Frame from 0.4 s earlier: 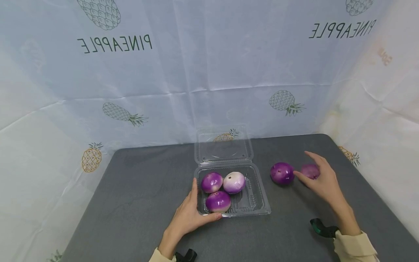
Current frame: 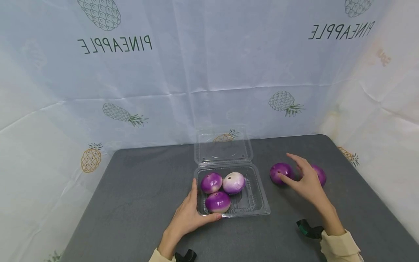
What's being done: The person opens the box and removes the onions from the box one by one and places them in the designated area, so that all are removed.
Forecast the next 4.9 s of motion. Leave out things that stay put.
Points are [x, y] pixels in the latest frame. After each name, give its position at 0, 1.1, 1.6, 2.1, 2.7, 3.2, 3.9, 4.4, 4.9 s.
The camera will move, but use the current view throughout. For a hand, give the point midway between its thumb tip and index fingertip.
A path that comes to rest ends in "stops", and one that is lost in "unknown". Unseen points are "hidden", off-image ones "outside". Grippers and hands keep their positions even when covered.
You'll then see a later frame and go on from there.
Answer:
white and purple onion: [234, 183] [234, 183] [234, 183] [233, 183] [234, 182] [235, 179] [237, 178] [238, 178] [242, 175]
right hand: [284, 167] [242, 176] [233, 181] [232, 182] [231, 182] [233, 180] [234, 179] [235, 178] [240, 176]

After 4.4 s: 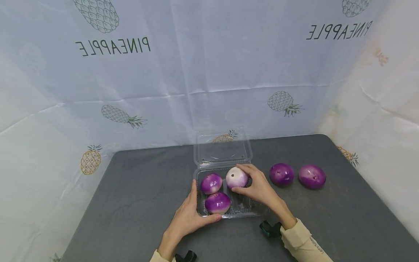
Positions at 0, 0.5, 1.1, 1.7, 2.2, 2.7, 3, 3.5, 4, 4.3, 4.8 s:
white and purple onion: [237, 178] [242, 176] [250, 174] [259, 169] [275, 166] [289, 165] [301, 165] [326, 164] [338, 168] [339, 170] [339, 175]
right hand: [234, 179] [239, 177] [250, 175] [261, 170] [276, 168] [292, 166] [304, 166] [331, 164] [343, 166] [344, 169] [345, 175]

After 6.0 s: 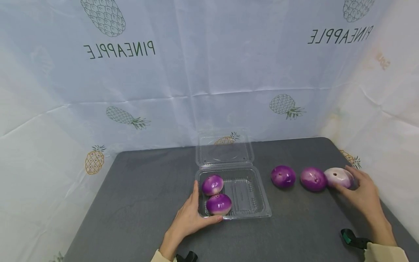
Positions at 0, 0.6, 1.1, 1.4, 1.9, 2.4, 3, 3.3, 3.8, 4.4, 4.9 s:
purple onion: [219, 205] [219, 205] [219, 205] [219, 205] [219, 205] [219, 205] [219, 205] [219, 205] [219, 204] [221, 203] [228, 198]
right hand: [344, 176] [334, 169] [309, 171] [296, 174] [276, 176] [250, 183] [223, 194] [220, 197] [219, 203] [220, 203] [227, 199]

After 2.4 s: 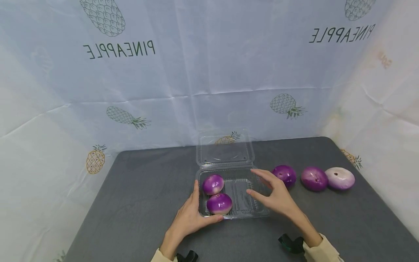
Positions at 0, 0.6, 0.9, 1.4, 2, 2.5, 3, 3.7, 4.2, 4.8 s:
purple onion: [219, 204] [219, 204] [219, 204] [220, 204] [221, 203] [229, 198] [234, 195] [249, 189] [263, 186] [282, 190]
right hand: [251, 183] [223, 194] [220, 197] [219, 203] [220, 202] [228, 199] [234, 196] [250, 190] [264, 188] [284, 193]

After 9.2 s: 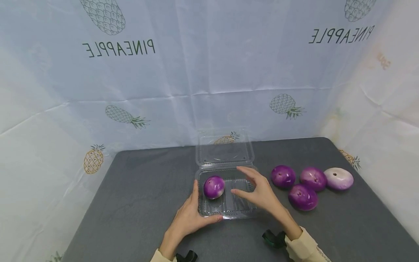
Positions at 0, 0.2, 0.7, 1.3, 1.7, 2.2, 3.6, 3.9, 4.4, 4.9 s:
purple onion: [214, 187] [214, 187] [214, 187] [214, 188] [218, 185] [230, 183] [285, 183] [297, 184] [324, 188] [339, 197]
right hand: [235, 181] [227, 183] [213, 186] [212, 188] [216, 186] [229, 184] [285, 185] [299, 186] [326, 189] [343, 198]

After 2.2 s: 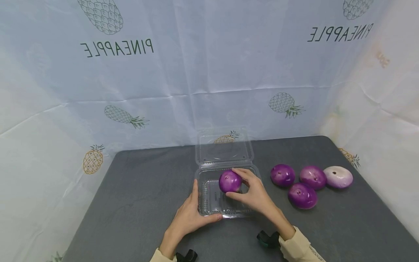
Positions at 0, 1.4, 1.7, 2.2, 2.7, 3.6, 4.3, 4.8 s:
purple onion: [230, 182] [285, 182] [297, 183] [323, 186] [339, 195] [338, 200] stops
right hand: [229, 184] [285, 184] [298, 185] [326, 187] [342, 196] stops

